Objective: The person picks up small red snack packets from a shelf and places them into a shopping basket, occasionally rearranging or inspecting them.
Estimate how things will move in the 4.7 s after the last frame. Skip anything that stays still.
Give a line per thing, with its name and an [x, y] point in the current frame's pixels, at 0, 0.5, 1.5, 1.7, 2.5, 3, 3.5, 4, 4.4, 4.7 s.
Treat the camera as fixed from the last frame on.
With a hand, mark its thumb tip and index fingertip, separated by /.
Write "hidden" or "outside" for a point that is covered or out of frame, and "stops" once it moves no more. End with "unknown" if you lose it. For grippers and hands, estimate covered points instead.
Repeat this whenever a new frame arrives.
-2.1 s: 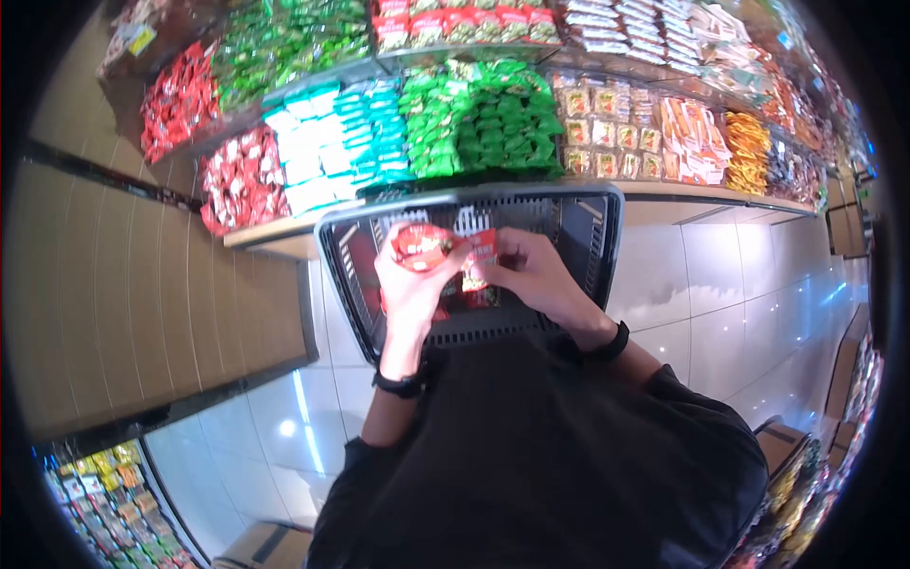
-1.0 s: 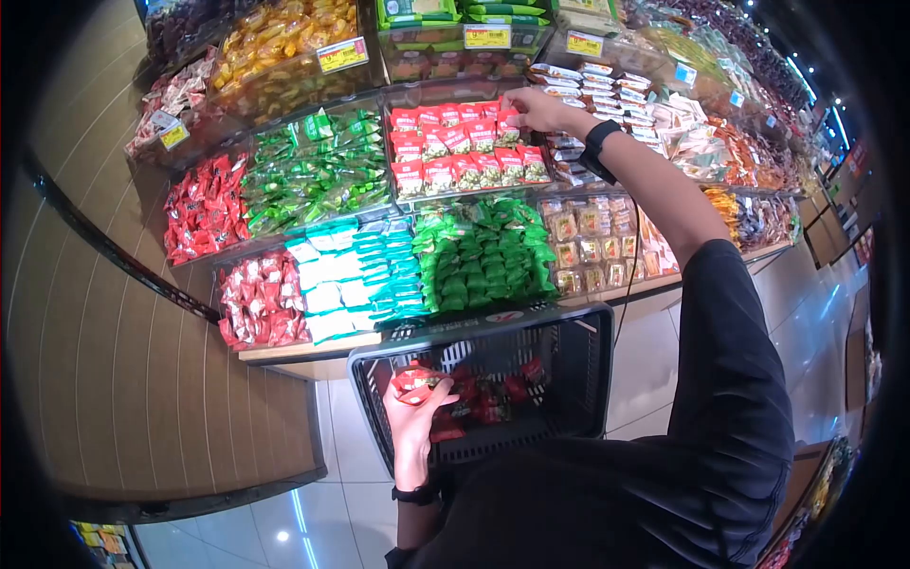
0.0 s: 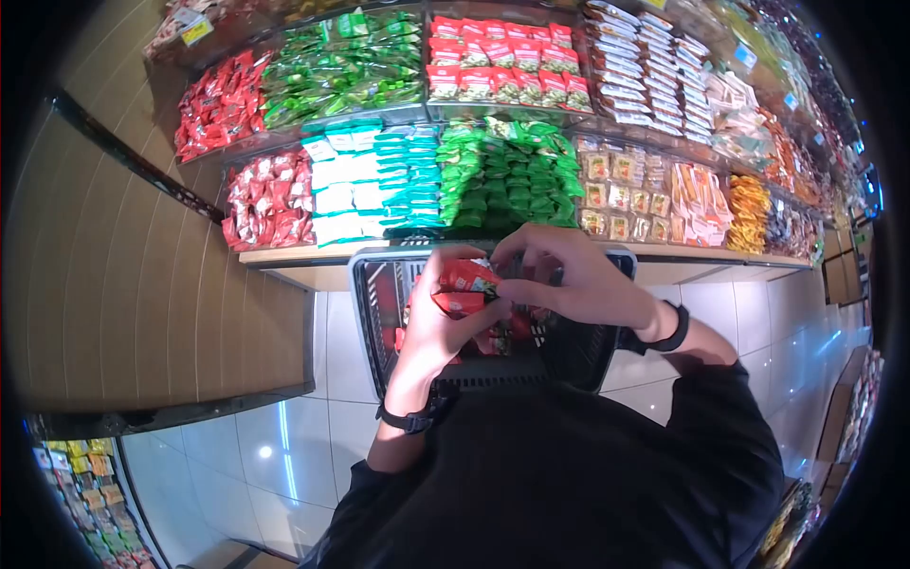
red pea snack packet: [469, 277] [505, 281] [579, 46] [576, 55] stops
red pea snack packet: [459, 303] [456, 308] [423, 334] [425, 342] [415, 306] [449, 314] [467, 318] [479, 14] [460, 16] [450, 23]
left hand: [499, 305]/[480, 260] [503, 311]/[491, 286] [457, 334]/[452, 315] [455, 344]/[452, 324] [403, 298]/[412, 279] [442, 315]/[449, 282] [473, 343]/[436, 274] [409, 345]/[415, 339] [395, 348]/[394, 337] [385, 346]/[382, 334]
right hand: [507, 296]/[498, 262] [526, 288]/[513, 272] [581, 48]/[577, 29] [575, 56]/[567, 38] [554, 175]/[550, 163] [464, 349]/[450, 326] [472, 329]/[464, 302] [484, 0]/[491, 4] [465, 5]/[461, 8] [457, 13]/[451, 15]

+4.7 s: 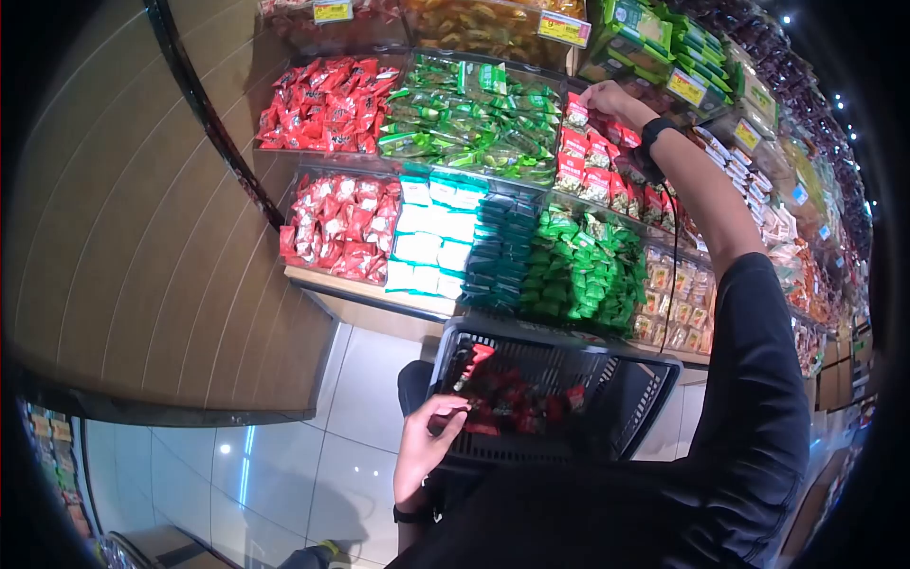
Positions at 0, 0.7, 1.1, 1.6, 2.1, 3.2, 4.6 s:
red pea snack packet: hidden hidden hidden hidden [465, 389] [534, 412] [606, 117]
left hand: [464, 416]/[464, 404] [415, 416]/[405, 406] [437, 425]/[426, 406] [436, 424]/[423, 404] [445, 427]/[424, 407] [555, 431]/[544, 387] [539, 407]/[541, 390]
right hand: [583, 102]/[579, 103] [672, 204]/[679, 169] [529, 440]/[525, 402] [464, 423]/[464, 379] [467, 409]/[467, 387] [572, 423]/[575, 384] [615, 110]/[613, 111]

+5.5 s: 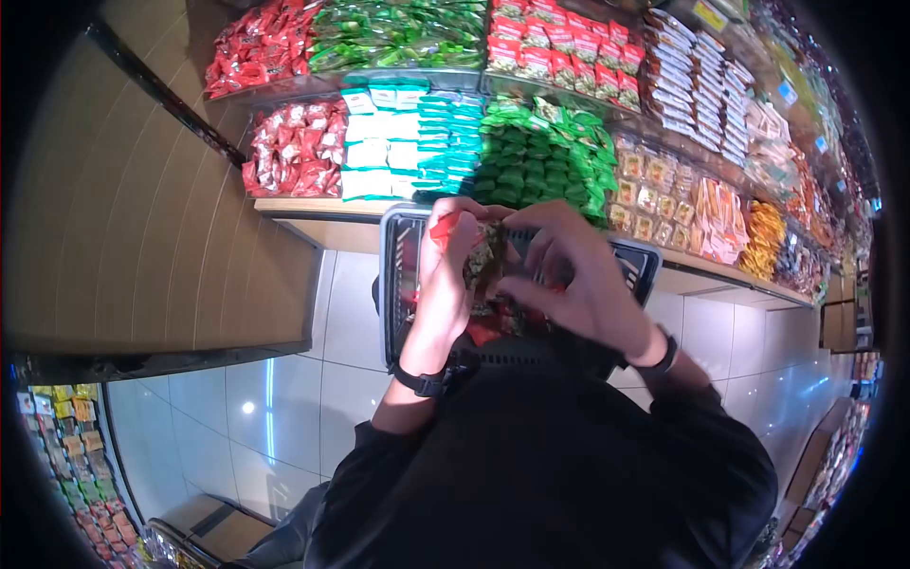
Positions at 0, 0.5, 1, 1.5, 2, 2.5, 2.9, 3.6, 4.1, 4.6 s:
red pea snack packet: [481, 256] [514, 266] [534, 244] [536, 227] [546, 219] [586, 89] [578, 3] [564, 14] stops
red pea snack packet: [451, 232] [495, 259] [499, 250] [484, 256] [482, 267] [480, 249] [505, 251] [491, 237] [540, 280] [540, 282]
left hand: [466, 215]/[481, 211] [525, 245]/[514, 243] [543, 242]/[542, 232] [528, 254]/[522, 238] [527, 253]/[528, 245] [495, 237]/[511, 227] [522, 249]/[528, 219] [456, 205]/[500, 206] [512, 245]/[541, 242] [550, 281]/[553, 280]
right hand: [512, 286]/[515, 224] [522, 297]/[533, 262] [553, 268]/[557, 234] [554, 239]/[555, 213] [573, 185]/[572, 197] [615, 70]/[614, 80] outside [576, 9]/[575, 1] [550, 289]/[554, 269] [573, 296]/[581, 279]

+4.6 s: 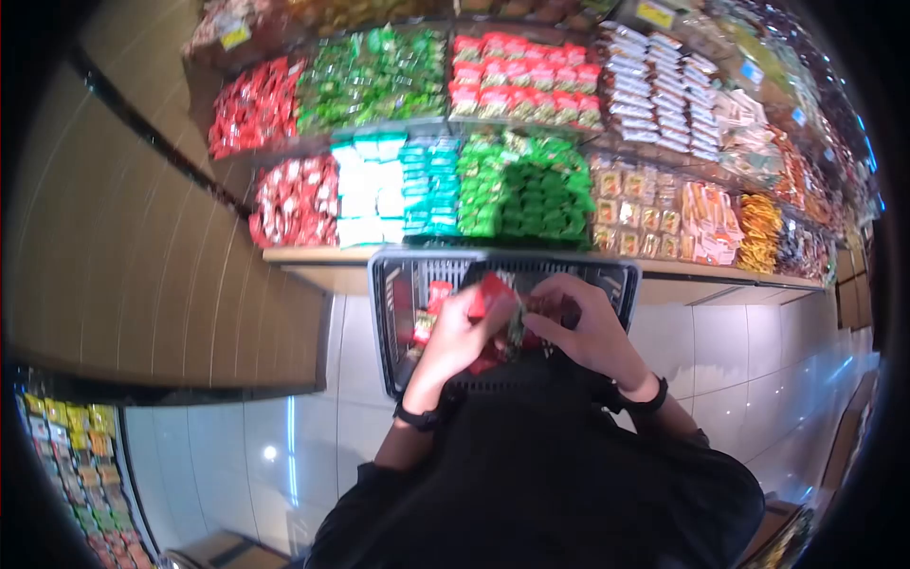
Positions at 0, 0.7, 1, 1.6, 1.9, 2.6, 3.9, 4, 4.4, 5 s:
red pea snack packet: [500, 306] [567, 25] [544, 28] [536, 43] hidden hidden hidden hidden hidden hidden
red pea snack packet: hidden hidden hidden hidden hidden [460, 334] [504, 306] [507, 297] [506, 306] [518, 329]
left hand: [511, 304]/[516, 303] [463, 327]/[475, 330] [449, 321]/[462, 323] [439, 315]/[455, 309] [440, 325]/[451, 321] [417, 320]/[428, 318] [458, 292]/[471, 288] [456, 292]/[471, 288] [477, 297]/[496, 290] [509, 338]/[510, 311]
right hand: [531, 315]/[539, 299] [574, 29]/[579, 28] [564, 31]/[558, 29] [548, 49]/[541, 39] [553, 45]/[546, 37] [458, 367]/[466, 325] [509, 309]/[509, 298] [523, 296]/[523, 285] [545, 308]/[532, 296] [530, 302]/[528, 302]

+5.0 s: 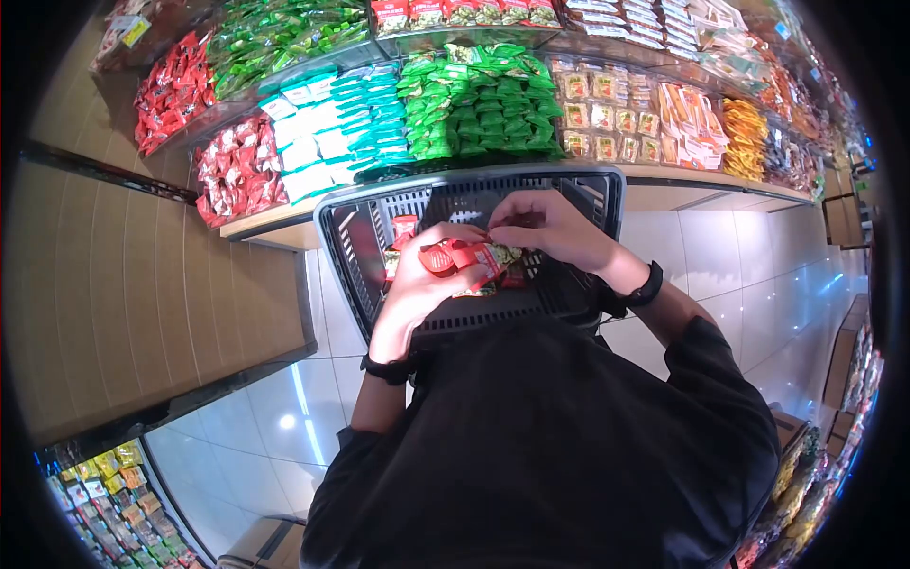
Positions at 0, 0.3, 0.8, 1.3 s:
red pea snack packet: [491, 260] [472, 240] [465, 228] [474, 244]
red pea snack packet: [442, 259] [418, 254] [425, 252] [439, 265]
left hand: [482, 272]/[478, 240] [460, 260]/[448, 246] [465, 260]/[456, 245] [477, 272]/[475, 256]
right hand: [500, 226]/[498, 227] [499, 218]/[494, 221] [499, 234]/[504, 232] [483, 260]/[481, 242]

